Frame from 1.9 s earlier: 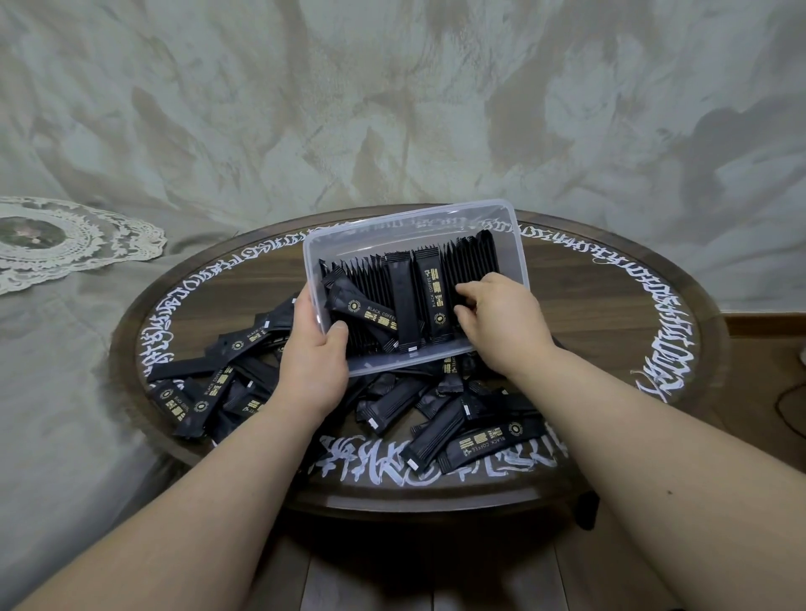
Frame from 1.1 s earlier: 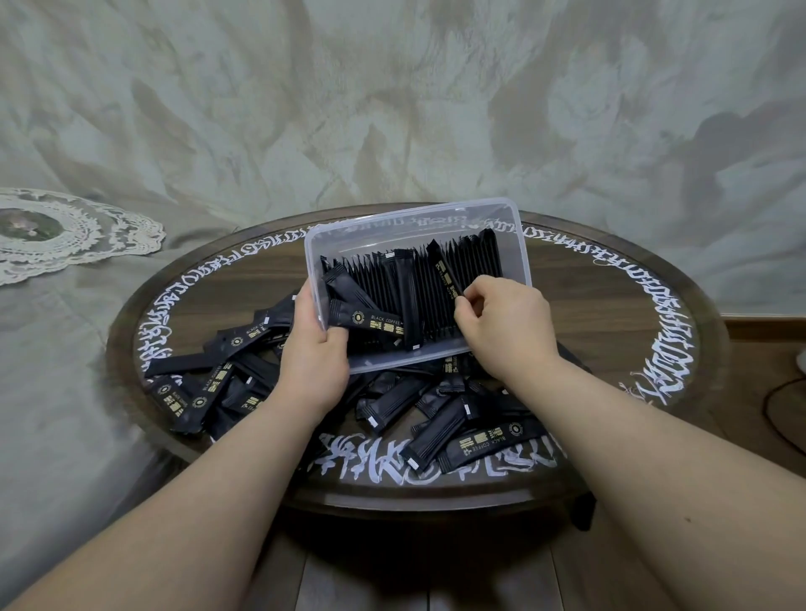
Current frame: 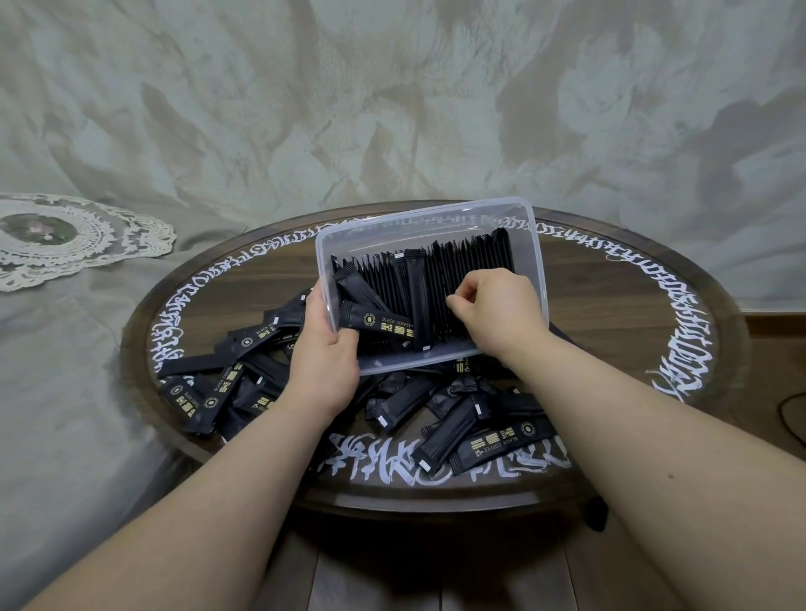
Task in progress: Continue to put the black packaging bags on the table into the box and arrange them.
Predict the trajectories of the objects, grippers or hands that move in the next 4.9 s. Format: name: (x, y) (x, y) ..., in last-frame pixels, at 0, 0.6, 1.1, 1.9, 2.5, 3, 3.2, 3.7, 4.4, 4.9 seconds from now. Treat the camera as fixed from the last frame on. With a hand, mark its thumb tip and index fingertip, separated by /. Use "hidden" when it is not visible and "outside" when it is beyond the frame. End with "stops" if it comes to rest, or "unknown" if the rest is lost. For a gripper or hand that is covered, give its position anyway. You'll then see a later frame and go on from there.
black sachet with gold print: (382, 324) (382, 324) (382, 324) (382, 324) (382, 324) (382, 324) (382, 324) (391, 324) (486, 272) (469, 274)
right hand: (451, 290)/(458, 305) (440, 285)/(464, 305) (443, 301)/(458, 319) (459, 287)/(471, 306) (459, 297)/(470, 313) (460, 295)/(471, 308) (456, 301)/(469, 314) (405, 328)/(413, 306) (487, 287)/(492, 297) (475, 279)/(481, 289)

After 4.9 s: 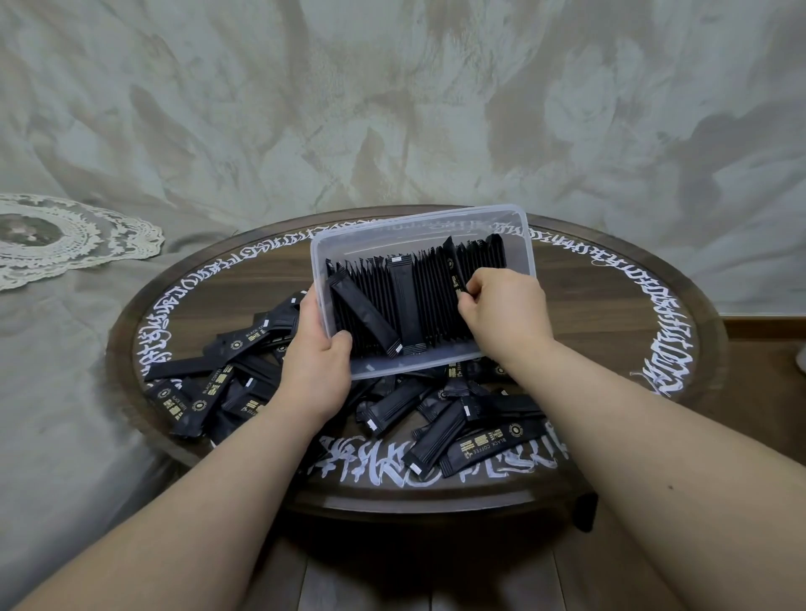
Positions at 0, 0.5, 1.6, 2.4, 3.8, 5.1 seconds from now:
black sachet with white mark: (407, 302) (407, 302) (407, 302) (407, 302) (437, 284) (446, 270)
right hand: (464, 283)/(470, 293) (459, 286)/(467, 301) (461, 302)/(463, 290) (464, 324)/(458, 263) (443, 295)/(452, 312) (456, 286)/(462, 290)

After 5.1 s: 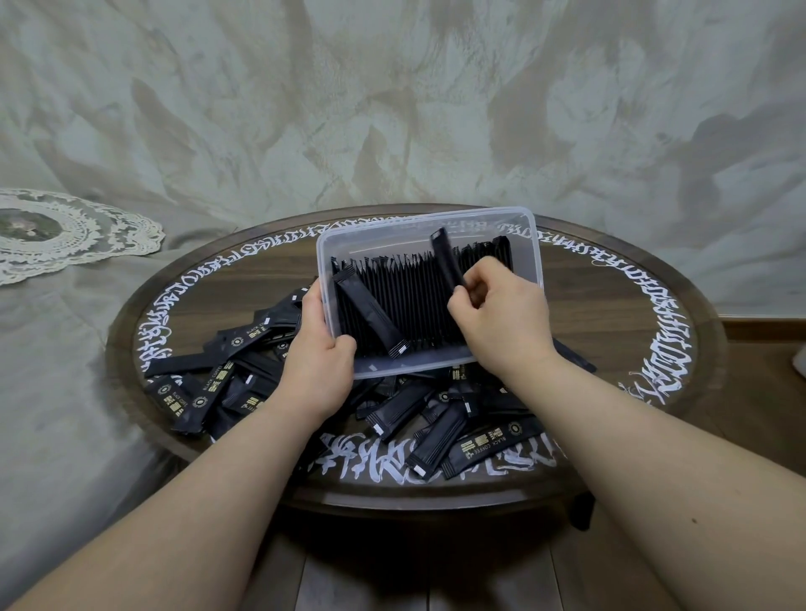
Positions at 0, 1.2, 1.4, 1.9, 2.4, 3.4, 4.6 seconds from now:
black sachet with white mark: (450, 268) (448, 279) (442, 278) (434, 281) (437, 282) (425, 291) (423, 292)
right hand: (458, 285)/(464, 288) (449, 279)/(451, 290) (444, 275)/(448, 290) (433, 277)/(440, 288) (437, 284)/(445, 298) (426, 290)/(436, 308) (420, 303)/(436, 317)

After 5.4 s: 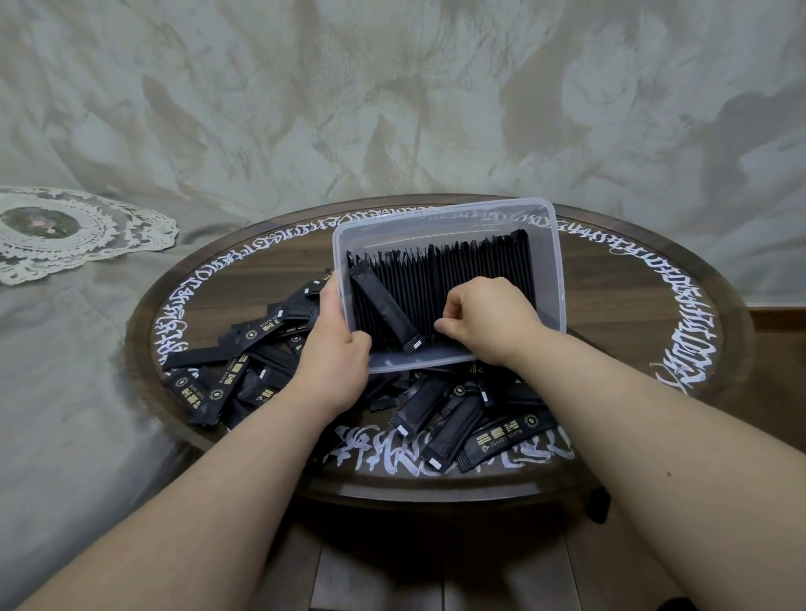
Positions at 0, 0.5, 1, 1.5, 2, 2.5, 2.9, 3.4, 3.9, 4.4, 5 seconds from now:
left hand: (355, 332)/(346, 261) (356, 332)/(347, 260) (357, 332)/(348, 259) (355, 331)/(349, 259) (357, 333)/(348, 259) (358, 331)/(351, 259) (356, 334)/(346, 259) (356, 334)/(351, 260) (357, 334)/(348, 260) (357, 338)/(343, 262) (357, 302)/(362, 256)
right hand: (434, 320)/(449, 326) (436, 317)/(431, 255) (440, 324)/(433, 244) (434, 320)/(433, 232) (400, 317)/(398, 245) (402, 321)/(394, 269) (443, 284)/(463, 224) (450, 283)/(474, 227) (392, 310)/(404, 239) (366, 316)/(353, 245) (388, 319)/(410, 310)

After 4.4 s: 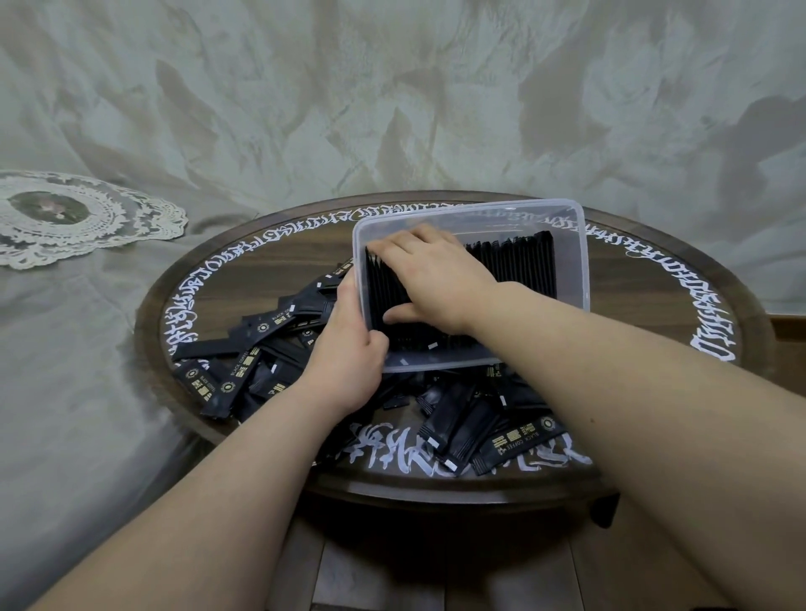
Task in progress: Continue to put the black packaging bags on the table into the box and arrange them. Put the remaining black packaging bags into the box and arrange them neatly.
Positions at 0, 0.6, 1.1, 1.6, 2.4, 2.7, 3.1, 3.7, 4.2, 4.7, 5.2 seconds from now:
clear plastic box: (471, 285) (471, 284) (485, 271) (499, 275) stops
black sachet with white mark: (407, 294) (400, 293) (420, 280) (420, 280) (420, 280) (420, 280) (420, 280) (420, 280) (420, 280) (420, 280) hidden
bunch of black sachets: hidden hidden hidden hidden hidden (455, 388) (447, 380) (446, 370) (452, 320) (395, 152) (465, 225)
bunch of black sachets: hidden hidden hidden (534, 394) (521, 394) (521, 395) (510, 385) (506, 379) (529, 329) (576, 201) (513, 235)
left hand: (371, 334)/(360, 257) (374, 298)/(380, 251) (394, 291)/(374, 245) (485, 391)/(458, 338) (488, 443)/(456, 338) (477, 413)/(459, 333) (457, 389)/(459, 330) (434, 376)/(461, 333) (434, 336)/(465, 300) (411, 189)/(424, 197) (494, 240)/(476, 245)
right hand: (381, 312)/(370, 239) (404, 315)/(426, 307) (455, 276)/(441, 269) (554, 356)/(568, 326) (506, 428)/(501, 349) (519, 429)/(507, 348) (527, 389)/(500, 351) (493, 422)/(492, 352) (531, 343)/(516, 285) (560, 211)/(556, 204) (500, 235)/(511, 228)

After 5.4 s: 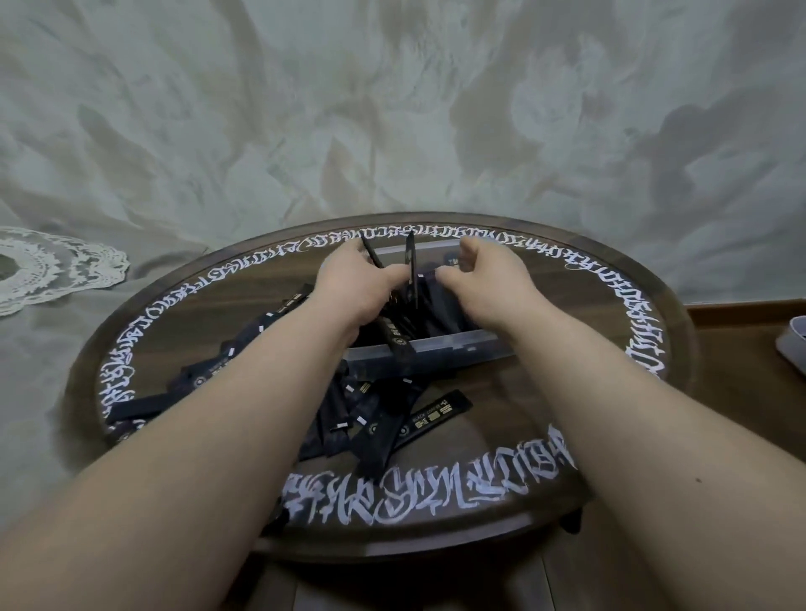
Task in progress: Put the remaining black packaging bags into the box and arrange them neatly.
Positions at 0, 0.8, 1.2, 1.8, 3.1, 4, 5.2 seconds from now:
bunch of black sachets: hidden (353, 434) (344, 424) (298, 421) (331, 410) (333, 407) (405, 259)
bunch of black sachets: (401, 418) (393, 426) (382, 421) (352, 417) (381, 421) (420, 392) (443, 286)
left hand: (414, 273)/(397, 262) (395, 487)/(361, 386) (364, 447)/(364, 385) (330, 491)/(309, 400) (340, 431)/(321, 366) (331, 417)/(334, 379) (439, 250)/(424, 261)
right hand: (441, 268)/(446, 249) (429, 437)/(376, 382) (405, 426)/(367, 384) (376, 427)/(351, 385) (394, 430)/(385, 406) (424, 410)/(456, 407) (450, 268)/(459, 251)

